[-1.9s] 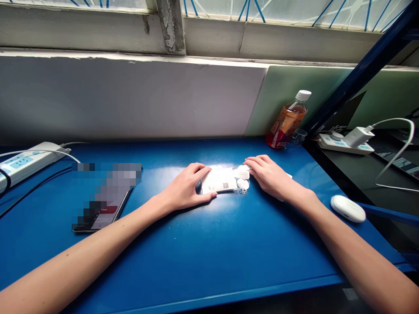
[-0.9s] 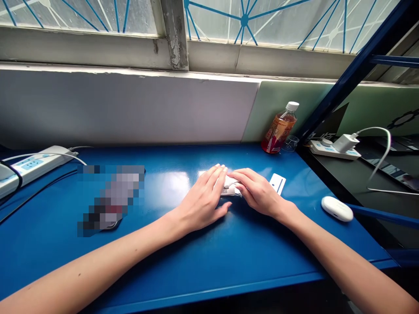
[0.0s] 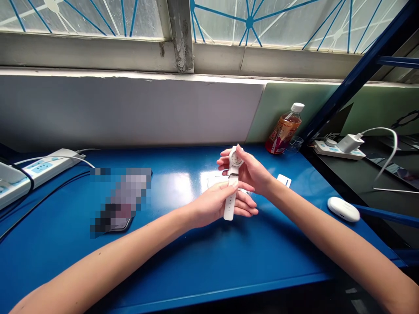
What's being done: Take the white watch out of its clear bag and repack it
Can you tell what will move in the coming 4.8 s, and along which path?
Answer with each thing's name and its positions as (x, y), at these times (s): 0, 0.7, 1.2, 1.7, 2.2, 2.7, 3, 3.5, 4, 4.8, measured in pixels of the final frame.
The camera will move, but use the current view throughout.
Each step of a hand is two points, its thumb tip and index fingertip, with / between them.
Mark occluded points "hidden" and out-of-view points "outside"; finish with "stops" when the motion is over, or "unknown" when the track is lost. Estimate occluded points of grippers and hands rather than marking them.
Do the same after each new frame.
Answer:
left hand: (244, 182)/(253, 192) (240, 184)/(251, 195) (240, 186)/(249, 197) (240, 187)/(249, 199) (238, 187)/(251, 194) (237, 188)/(251, 197) (237, 188)/(251, 197) (240, 187)/(251, 196) stops
right hand: (235, 145)/(222, 156) (237, 149)/(211, 160) (240, 146)/(212, 161) (241, 146)/(214, 160) (242, 147)/(214, 159) (238, 149)/(213, 162) (238, 150)/(213, 162) (237, 150)/(215, 159) (239, 144)/(222, 151) (231, 160)/(219, 153)

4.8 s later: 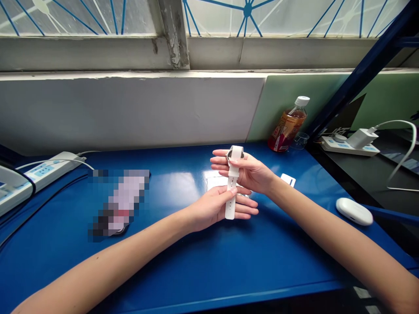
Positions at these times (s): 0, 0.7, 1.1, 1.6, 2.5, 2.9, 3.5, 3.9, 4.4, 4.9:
white wristwatch: (233, 176) (235, 177) (235, 177) (235, 179) (233, 176) (233, 176) (232, 172) (241, 162) (238, 178) (236, 179)
left hand: (241, 188)/(252, 195) (246, 197)/(253, 195) (245, 196)/(253, 195) (244, 197)/(254, 196) (243, 195)/(253, 198) (241, 193)/(251, 195) (239, 188)/(247, 192) (209, 156)/(230, 166) (238, 184)/(244, 172) (246, 193)/(248, 185)
right hand: (229, 161)/(216, 153) (235, 149)/(214, 152) (243, 139)/(215, 152) (244, 141)/(214, 154) (231, 161)/(214, 156) (232, 165)/(216, 156) (242, 146)/(217, 151) (250, 136)/(244, 148) (244, 167)/(235, 164) (239, 167)/(231, 161)

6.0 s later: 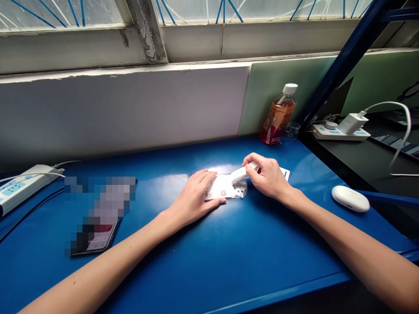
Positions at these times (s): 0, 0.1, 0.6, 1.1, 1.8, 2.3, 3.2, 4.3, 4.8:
white wristwatch: (242, 173) (244, 175) (234, 181) (232, 181) (229, 183) hidden hidden hidden hidden
left hand: (226, 201)/(220, 177) (226, 200)/(219, 177) (222, 194)/(220, 176) (223, 195)/(220, 176) stops
right hand: (249, 168)/(246, 170) (250, 169)/(249, 171) (243, 176)/(240, 170) (240, 180)/(237, 175) (244, 184)/(227, 166) (250, 171)/(241, 166) (234, 185)/(230, 187) (236, 194)/(230, 194) (230, 190)/(224, 171)

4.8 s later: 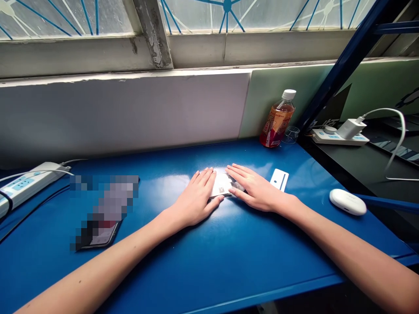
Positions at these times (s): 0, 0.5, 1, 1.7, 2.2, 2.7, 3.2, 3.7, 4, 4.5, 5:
clear plastic bag with white label: (223, 183) (224, 184) (225, 182) (229, 192) (224, 190) stops
left hand: (224, 199)/(218, 175) (223, 196)/(224, 179) (206, 184)/(210, 164) (227, 212)/(225, 178) (226, 207)/(220, 176) (224, 211)/(220, 175) stops
right hand: (229, 191)/(225, 173) (240, 180)/(227, 172) (243, 174)/(240, 173) (237, 175)/(233, 170) (237, 207)/(227, 173) (235, 209)/(227, 173) stops

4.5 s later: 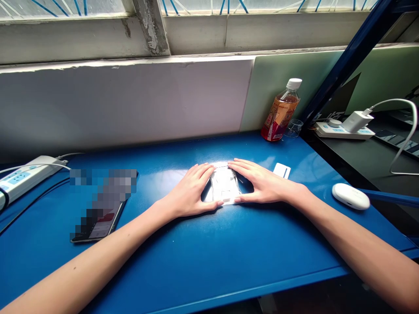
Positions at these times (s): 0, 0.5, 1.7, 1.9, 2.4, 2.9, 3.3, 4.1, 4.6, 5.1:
clear plastic bag with white label: (224, 184) (223, 184) (222, 182) (224, 181) (220, 181) (219, 183) (219, 182) (219, 182) (216, 176) (222, 180)
left hand: (222, 205)/(219, 170) (221, 205)/(218, 170) (208, 182)/(215, 172) (212, 182)/(214, 173) (213, 199)/(208, 173) unknown
right hand: (236, 204)/(227, 166) (235, 204)/(227, 164) (234, 189)/(229, 172) (236, 191)/(229, 171) (234, 195)/(228, 174) (233, 196)/(227, 174) (233, 196)/(226, 174) (238, 202)/(227, 171) (234, 179)/(227, 178) (234, 176)/(230, 170)

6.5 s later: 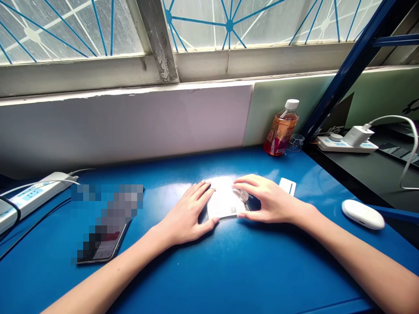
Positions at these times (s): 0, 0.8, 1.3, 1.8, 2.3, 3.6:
right hand: (241, 216)/(232, 189) (245, 202)/(231, 193) (246, 201)/(230, 196) (244, 200)/(229, 187) (245, 196)/(234, 190) (237, 207)/(233, 201)

